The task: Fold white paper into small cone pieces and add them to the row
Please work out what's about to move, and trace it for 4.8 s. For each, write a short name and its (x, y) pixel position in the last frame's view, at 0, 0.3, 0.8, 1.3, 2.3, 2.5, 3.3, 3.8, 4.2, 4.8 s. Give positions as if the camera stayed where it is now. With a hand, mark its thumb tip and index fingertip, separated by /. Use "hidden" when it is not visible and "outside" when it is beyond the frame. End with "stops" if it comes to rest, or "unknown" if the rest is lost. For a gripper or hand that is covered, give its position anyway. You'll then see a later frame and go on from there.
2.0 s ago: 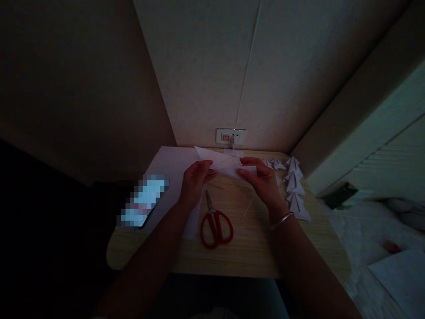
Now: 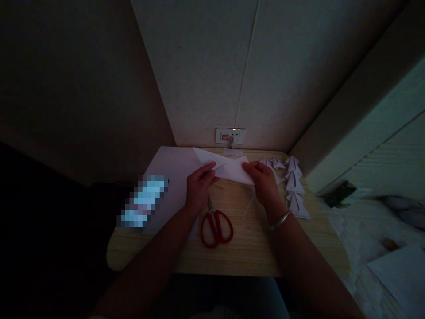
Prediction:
folded white paper: (224, 167) (227, 168) (231, 161) (230, 179) (209, 174) (209, 174) (207, 173) (209, 176) (210, 177) (213, 175)
left hand: (216, 171)/(214, 164) (218, 173)/(218, 166) (222, 174)/(220, 168) (228, 180)/(228, 177) (204, 164)/(202, 163) (203, 163)/(201, 164) (200, 162)/(198, 164) (203, 164)/(197, 169) (206, 167)/(199, 168) (209, 169)/(199, 158)
right hand: (245, 164)/(246, 169) (245, 164)/(246, 169) (234, 167)/(230, 172) (238, 166)/(234, 174) (223, 181)/(218, 173) (223, 181)/(218, 173) (223, 182)/(218, 176) (224, 178)/(217, 184) (223, 183)/(220, 186) (222, 180)/(224, 183)

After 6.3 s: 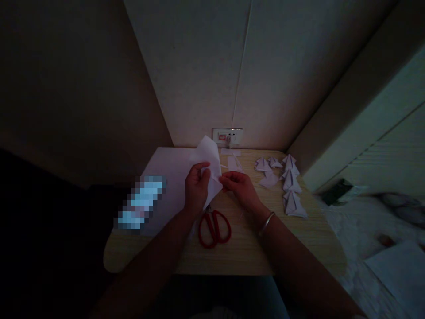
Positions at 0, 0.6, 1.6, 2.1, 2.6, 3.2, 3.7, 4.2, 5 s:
folded white paper: (209, 168) (206, 168) (226, 174) (226, 176) (216, 173) (210, 170) (205, 167) (209, 166) (222, 183)
left hand: (209, 170)/(209, 165) (206, 168)/(186, 156) (227, 180)/(222, 176) (225, 178)/(221, 178) (212, 170)/(212, 174) (202, 167)/(203, 173) (199, 166)/(198, 170) (207, 167)/(204, 176) (211, 179)/(219, 176)
right hand: (219, 178)/(220, 180) (214, 183)/(218, 189) (229, 170)/(226, 170) (231, 171)/(226, 173) (225, 171)/(224, 179) (218, 178)/(220, 186) (217, 178)/(217, 187) (217, 179)/(219, 183) (229, 188)/(227, 182)

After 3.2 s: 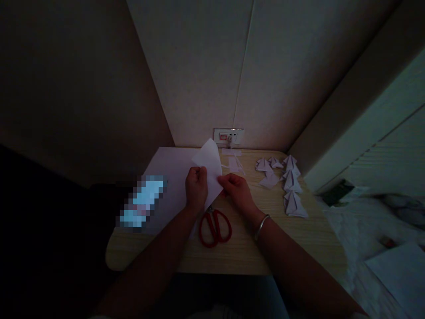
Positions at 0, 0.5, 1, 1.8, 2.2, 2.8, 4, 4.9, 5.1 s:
folded white paper: (211, 170) (206, 166) (210, 166) (223, 183) (223, 183) (216, 172) (212, 161) stops
left hand: (203, 167)/(204, 173) (200, 166)/(199, 170) (208, 167)/(205, 176) (212, 179)/(219, 176) (212, 181)/(220, 177) (203, 172)/(210, 168) (211, 171)/(207, 172) (217, 172)/(210, 168) (221, 175)/(214, 169)
right hand: (218, 178)/(220, 186) (217, 178)/(218, 187) (218, 179)/(220, 182) (229, 187)/(228, 182) (234, 184)/(229, 180) (239, 179)/(234, 177) (230, 174)/(235, 177) (223, 177)/(223, 174) (221, 179)/(221, 178)

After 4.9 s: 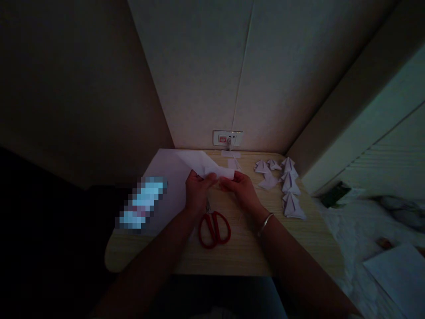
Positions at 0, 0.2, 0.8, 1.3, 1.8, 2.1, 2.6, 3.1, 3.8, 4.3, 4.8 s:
folded white paper: (209, 166) (211, 166) (207, 164) (209, 162) (212, 166) (207, 165) (199, 160) (211, 164) (206, 163) (205, 164) (211, 167)
left hand: (216, 174)/(209, 170) (220, 177)/(213, 171) (215, 174)/(207, 166) (216, 174)/(209, 171) (224, 182)/(218, 174) (219, 178)/(212, 172) (211, 172)/(204, 167) (219, 180)/(211, 169) (208, 169)/(207, 174) (209, 169)/(206, 170) (211, 171)/(208, 179)
right hand: (222, 179)/(222, 176) (220, 180)/(221, 180) (225, 177)/(229, 181) (229, 173)/(233, 177) (222, 185)/(222, 185) (228, 180)/(231, 184) (231, 177)/(232, 177) (225, 181)/(224, 182) (231, 175)/(233, 177) (238, 168)/(237, 166) (244, 167)/(241, 170)

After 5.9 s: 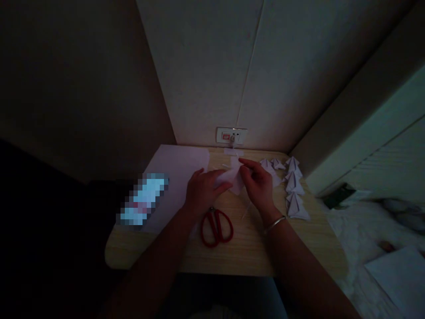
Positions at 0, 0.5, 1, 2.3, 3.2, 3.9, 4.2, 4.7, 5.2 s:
folded white paper: (226, 179) (209, 178) (214, 171) (214, 184) (220, 186) (227, 197) stops
red-handled scissors: (215, 221) (215, 221) (212, 222) (260, 222) (258, 217) (257, 219) (258, 222) (256, 223) (253, 224)
left hand: (228, 183)/(225, 173) (209, 168)/(200, 151) (215, 172)/(207, 150) (209, 169)/(205, 153) (224, 184)/(211, 159) (233, 194)/(223, 164) (234, 196)/(224, 165) (234, 197)/(226, 166) (233, 191)/(226, 167)
right hand: (243, 168)/(240, 160) (233, 185)/(232, 180) (218, 232)/(212, 222) (263, 242)/(254, 210) (254, 229)/(251, 203) (250, 222)/(244, 207) (249, 223)/(244, 210) stops

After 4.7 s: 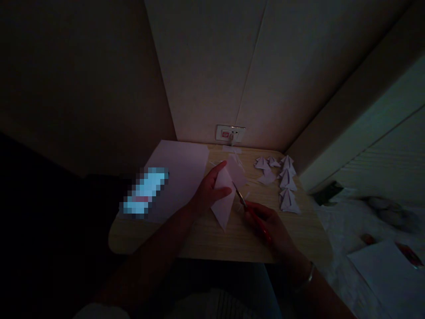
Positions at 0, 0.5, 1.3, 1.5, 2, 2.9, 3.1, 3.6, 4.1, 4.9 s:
left hand: (232, 191)/(225, 162) (230, 185)/(224, 163) (225, 179)/(223, 166) (227, 182)/(225, 166) (225, 179)/(220, 163) (230, 186)/(225, 166) stops

